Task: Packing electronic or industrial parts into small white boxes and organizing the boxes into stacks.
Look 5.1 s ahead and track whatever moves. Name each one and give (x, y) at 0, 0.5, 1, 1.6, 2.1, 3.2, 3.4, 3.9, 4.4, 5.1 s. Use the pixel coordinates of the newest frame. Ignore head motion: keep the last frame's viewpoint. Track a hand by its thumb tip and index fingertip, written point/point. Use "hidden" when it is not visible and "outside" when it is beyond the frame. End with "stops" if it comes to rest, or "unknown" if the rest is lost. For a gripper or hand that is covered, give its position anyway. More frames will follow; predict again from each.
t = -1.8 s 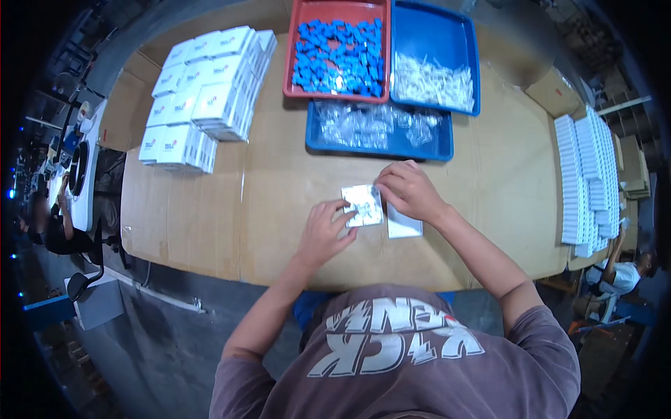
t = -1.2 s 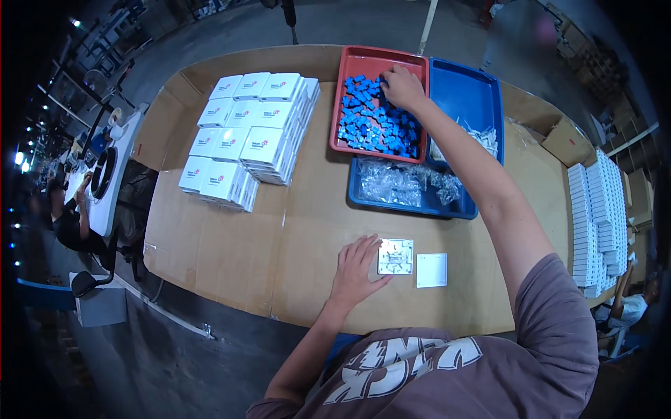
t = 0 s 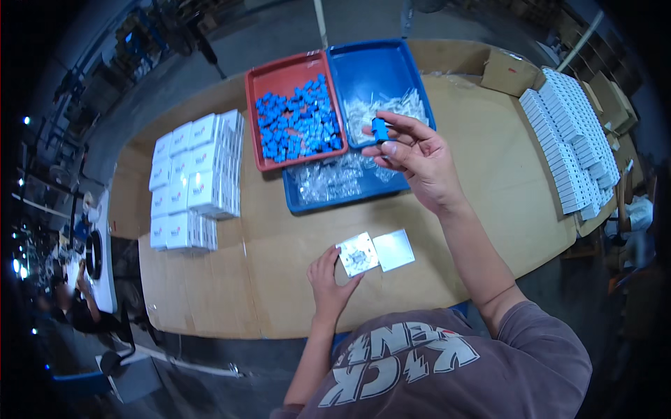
white plastic box lid: (394, 249) (394, 249) (394, 249) (394, 249) (397, 246) (387, 220) (371, 224) (356, 243) (347, 253) (355, 255)
small blue connector: (381, 130) (351, 232) (348, 245) (350, 236) (349, 234) (373, 263) (380, 264) (383, 266) stops
left hand: (361, 275)/(339, 250) (363, 270)/(338, 241) (364, 270)/(338, 241) (359, 271)/(336, 242) (374, 267)/(344, 244) (318, 252)/(355, 239) (325, 250)/(365, 239) (332, 250)/(366, 239) (332, 250)/(364, 237) (337, 247)/(366, 238)
right hand: (387, 147)/(379, 116) (358, 239)/(351, 221) (354, 249)/(348, 239) (390, 243)/(382, 225) (412, 253)/(412, 245) (404, 196)/(374, 196) (380, 196)/(355, 200) (363, 233)/(346, 234) (355, 252)/(343, 246) (354, 244)/(344, 249)

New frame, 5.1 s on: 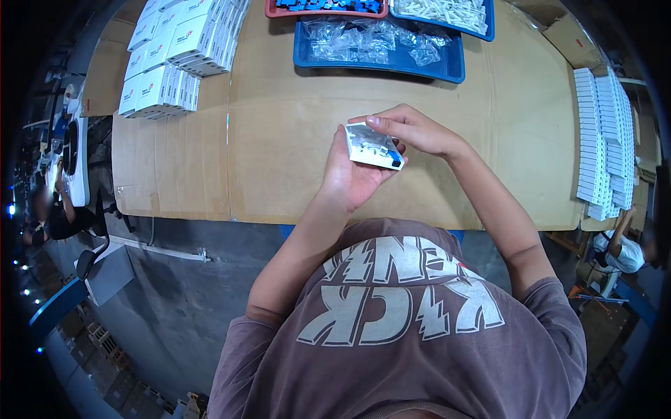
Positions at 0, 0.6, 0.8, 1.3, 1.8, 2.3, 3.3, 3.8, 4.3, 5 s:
white plastic box base: (373, 153) (375, 155) (376, 155) (377, 156) (376, 157) (369, 171) (385, 136) (390, 139) (381, 139) (392, 121)
white plastic box lid: (370, 133) (372, 134) (376, 134) (379, 134) (375, 138) (371, 152) (387, 154) (395, 155) (383, 153) (386, 138)
left hand: (342, 124)/(380, 122) (350, 125)/(382, 125) (354, 127)/(384, 127) (360, 128)/(387, 130) (359, 128)/(387, 129) (341, 133)/(380, 131) (375, 147)/(379, 127) (388, 161)/(386, 128) (376, 163)/(362, 117) (369, 147)/(349, 114)
right hand: (368, 122)/(352, 127) (367, 122)/(356, 131) (368, 121)/(371, 145) (370, 121)/(380, 149) (367, 124)/(376, 151) (376, 161)/(355, 140) (410, 140)/(403, 103) (414, 148)/(405, 113) (407, 159)/(405, 130) (408, 144)/(403, 110)

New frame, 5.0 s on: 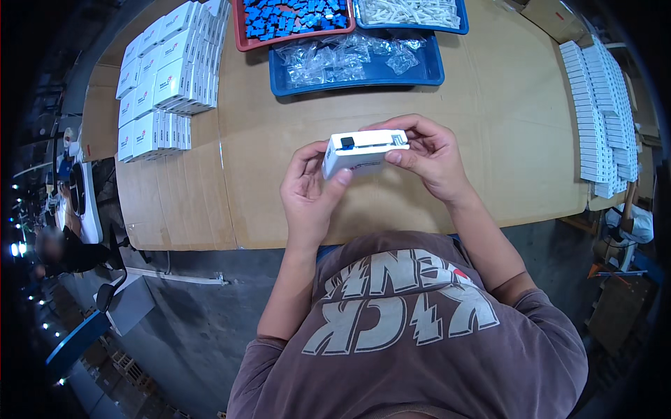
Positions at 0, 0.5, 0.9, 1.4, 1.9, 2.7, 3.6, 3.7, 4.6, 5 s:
white plastic box base: (367, 141) (359, 171) (362, 179) (362, 176) (362, 170) (360, 152) (368, 147) (362, 140) (521, 115) (602, 142)
white plastic box lid: (363, 160) (362, 185) (364, 190) (364, 188) (365, 179) (364, 163) (361, 126) (352, 128) (523, 114) (604, 142)
left hand: (348, 171)/(327, 139) (365, 194)/(347, 150) (373, 201)/(356, 160) (371, 199)/(358, 158) (375, 198)/(357, 151) (339, 162)/(344, 138) (364, 161)/(357, 146) (360, 163)/(346, 148) (390, 178)/(391, 160) (396, 169)/(399, 155)
right hand: (386, 163)/(377, 128) (381, 191)/(371, 151) (383, 198)/(376, 160) (384, 197)/(377, 159) (384, 186)/(379, 152) (379, 169)/(375, 147) (374, 150)/(375, 132) (371, 150)/(380, 118) (530, 120)/(531, 116) (604, 146)/(604, 150)

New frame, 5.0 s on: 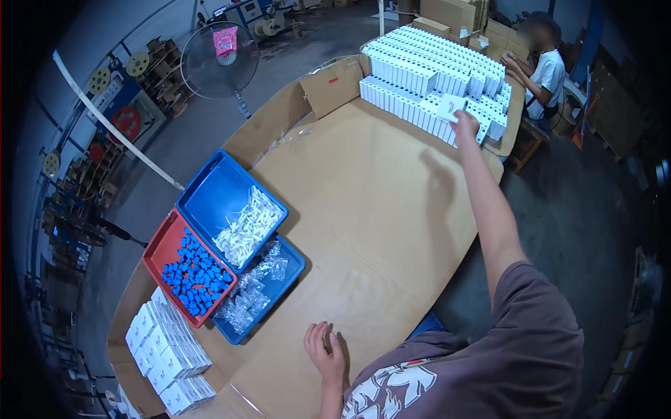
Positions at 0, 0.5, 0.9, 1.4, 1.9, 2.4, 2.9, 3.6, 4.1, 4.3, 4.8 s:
white plastic box base: (451, 109) (458, 94) (437, 86) (436, 86) hidden hidden hidden hidden hidden hidden hidden
white plastic box lid: (452, 107) (458, 93) (437, 87) (437, 86) hidden hidden hidden hidden hidden hidden hidden
left hand: (333, 335)/(327, 327) (330, 337)/(324, 329) (330, 337)/(325, 330) (331, 336)/(325, 329) (335, 328)/(326, 322) (325, 332)/(315, 326) (277, 393)/(268, 391) (283, 408)/(268, 411) (283, 406)/(271, 408) (281, 407)/(268, 408) (273, 404)/(260, 408)
right hand: (455, 110)/(459, 110) (451, 89)/(458, 95) (424, 94)/(437, 92) (428, 93)/(435, 85) (409, 130)/(407, 128) (346, 294)/(337, 292) (200, 291)/(194, 282) (142, 312)/(141, 306) (143, 307)/(141, 301) (142, 305)/(138, 299) (112, 316)/(103, 306)

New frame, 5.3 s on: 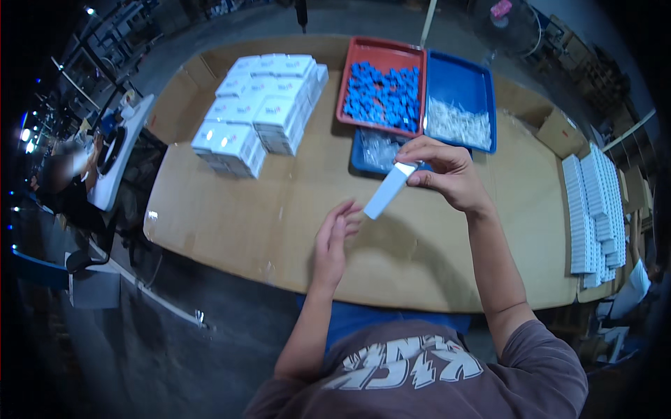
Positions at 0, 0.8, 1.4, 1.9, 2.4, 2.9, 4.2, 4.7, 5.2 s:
white plastic box with logo: (389, 190) (421, 295) (430, 298) (415, 290) (416, 288) (411, 285) (404, 279) (403, 281) (393, 287)
left hand: (343, 217)/(350, 203) (421, 280)/(435, 280) (422, 281)/(433, 279) (407, 276)/(420, 274) (409, 275)/(421, 276) (402, 271)/(414, 271) (410, 283)/(394, 248) (421, 303)/(387, 247) (405, 313)/(384, 260)
right hand: (409, 185)/(398, 160) (432, 294)/(430, 271) (425, 324)/(437, 276) (416, 315)/(421, 272) (420, 311)/(421, 272) (419, 306)/(415, 268) (412, 295)/(413, 274) (403, 291)/(400, 266) (395, 296)/(391, 273)

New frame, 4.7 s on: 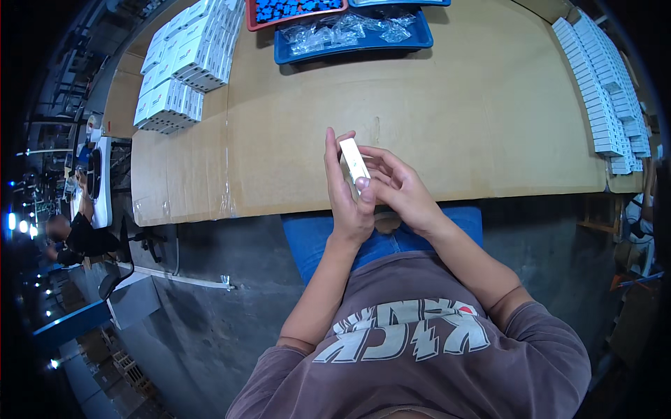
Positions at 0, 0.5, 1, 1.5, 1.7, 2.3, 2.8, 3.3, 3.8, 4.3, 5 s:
white plastic box with logo: (355, 167) (345, 178) (351, 187) (347, 191) (346, 196) (361, 170) (375, 181) (384, 157) (353, 161) stops
left hand: (376, 187)/(326, 132) (358, 205)/(329, 148) (349, 202)/(337, 154) (348, 209)/(334, 157) (349, 219)/(334, 163) (329, 162)/(350, 141) (349, 165)/(380, 154) (398, 171)/(346, 133) (339, 159)/(359, 154) (354, 153)/(374, 162) (368, 166)/(332, 128)
right hand: (361, 179)/(355, 152) (351, 188)/(346, 162) (358, 188)/(347, 165) (357, 191)/(344, 170) (357, 196)/(345, 174) (372, 204)/(367, 146) (373, 215)/(367, 152) (417, 162)/(379, 132) (371, 186)/(362, 154) (380, 175)/(370, 151) (383, 157)/(371, 140)

